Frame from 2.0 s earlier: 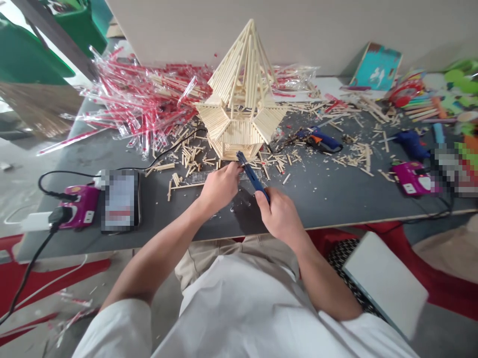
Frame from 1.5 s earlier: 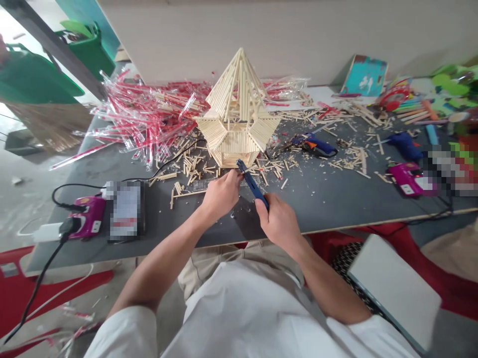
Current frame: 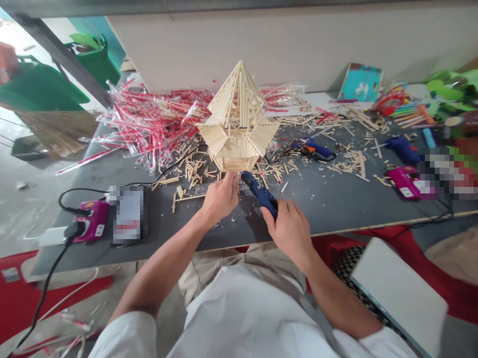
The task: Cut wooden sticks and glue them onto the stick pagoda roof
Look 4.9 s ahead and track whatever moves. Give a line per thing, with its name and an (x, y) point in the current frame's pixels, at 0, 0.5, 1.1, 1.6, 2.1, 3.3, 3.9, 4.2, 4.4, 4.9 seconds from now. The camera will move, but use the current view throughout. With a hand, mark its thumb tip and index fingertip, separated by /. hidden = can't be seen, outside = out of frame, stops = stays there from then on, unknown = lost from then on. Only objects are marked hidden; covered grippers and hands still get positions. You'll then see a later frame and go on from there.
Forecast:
blue-handled cutting pliers: (259, 192) (259, 205) stops
left hand: (237, 180)/(238, 179) (234, 177)/(234, 170) (236, 182)/(241, 177) (236, 184)/(241, 183) (237, 185)/(242, 186) (248, 187)/(244, 173) (249, 187)/(245, 174) (248, 187)/(245, 174) (247, 185)/(244, 174) (245, 183)/(243, 170)
right hand: (263, 208)/(274, 207) (271, 188)/(276, 184) unknown

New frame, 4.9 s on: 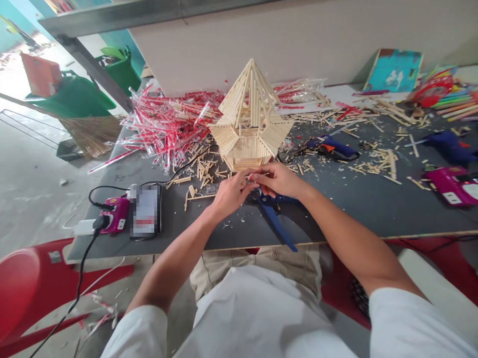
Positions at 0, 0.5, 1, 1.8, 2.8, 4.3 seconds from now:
left hand: (256, 184)/(253, 171) (258, 187)/(254, 172) (257, 187)/(256, 171) (253, 187)/(255, 172) (252, 183)/(252, 185) (257, 186)/(253, 174)
right hand: (251, 176)/(251, 181) (250, 177)/(256, 184) (251, 177)/(257, 183) (250, 177)/(262, 183) (250, 177)/(260, 180) (321, 150)/(336, 142)

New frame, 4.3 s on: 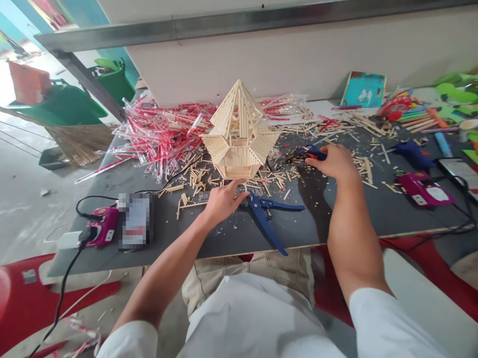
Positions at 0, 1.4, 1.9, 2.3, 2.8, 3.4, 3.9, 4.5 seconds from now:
blue hot glue gun with orange trigger: (316, 153) (303, 132) (301, 130) stops
right hand: (306, 158)/(319, 151) (289, 146)/(301, 136) (289, 143)/(297, 129) (292, 144)/(303, 121) (291, 144)/(302, 121) (290, 142)/(298, 129) (288, 139)/(297, 128) (289, 141)/(295, 133)

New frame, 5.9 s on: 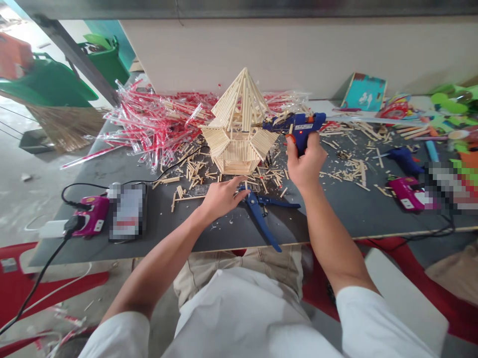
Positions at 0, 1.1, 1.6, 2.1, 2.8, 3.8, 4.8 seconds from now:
blue hot glue gun with orange trigger: (302, 127) (326, 124) (315, 144) (317, 153) stops
short wooden stick piece: (291, 129) hidden hidden (244, 184) (242, 180) stops
left hand: (248, 191)/(245, 178) (247, 191)/(245, 178) (250, 189)/(246, 178) (252, 193)/(245, 180) (248, 186)/(244, 176) (245, 179)/(239, 183) (245, 181)/(242, 192)
right hand: (289, 141)/(296, 135) (307, 139)/(322, 133) (302, 143)/(305, 141) (250, 189)/(244, 188) (242, 186)/(242, 182) stops

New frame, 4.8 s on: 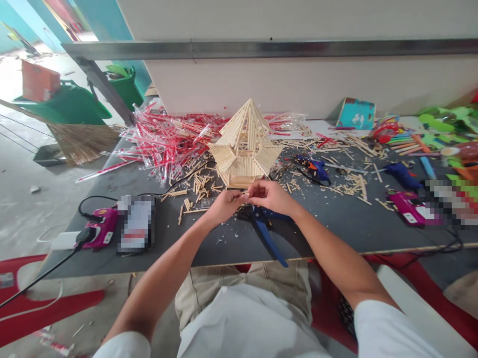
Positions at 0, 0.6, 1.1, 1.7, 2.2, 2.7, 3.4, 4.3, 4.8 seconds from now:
short wooden stick piece: (246, 193) (247, 193) (246, 192) (247, 191) (257, 148) (256, 143) (255, 143) hidden hidden
right hand: (247, 202)/(250, 195) (247, 196)/(250, 192) (245, 201)/(248, 193) (247, 200)/(248, 190) (261, 156)/(259, 143) (261, 151)/(256, 137) (259, 151)/(255, 138) (258, 137)/(271, 137) (250, 136)/(268, 136)

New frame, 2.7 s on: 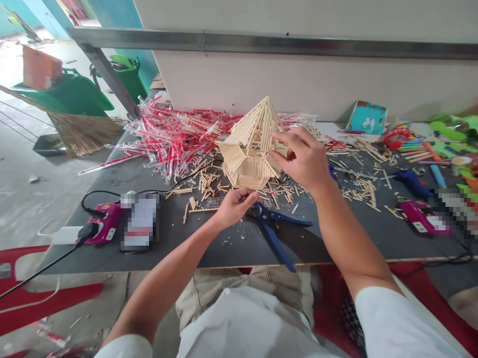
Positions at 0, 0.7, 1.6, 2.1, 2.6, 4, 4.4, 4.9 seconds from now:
right hand: (275, 152)/(271, 136) (273, 151)/(270, 138) (273, 137)/(288, 137) (266, 135)/(283, 136) (266, 134)/(283, 136) (312, 100)/(301, 104) (319, 98)/(314, 109) (283, 126)/(297, 116)

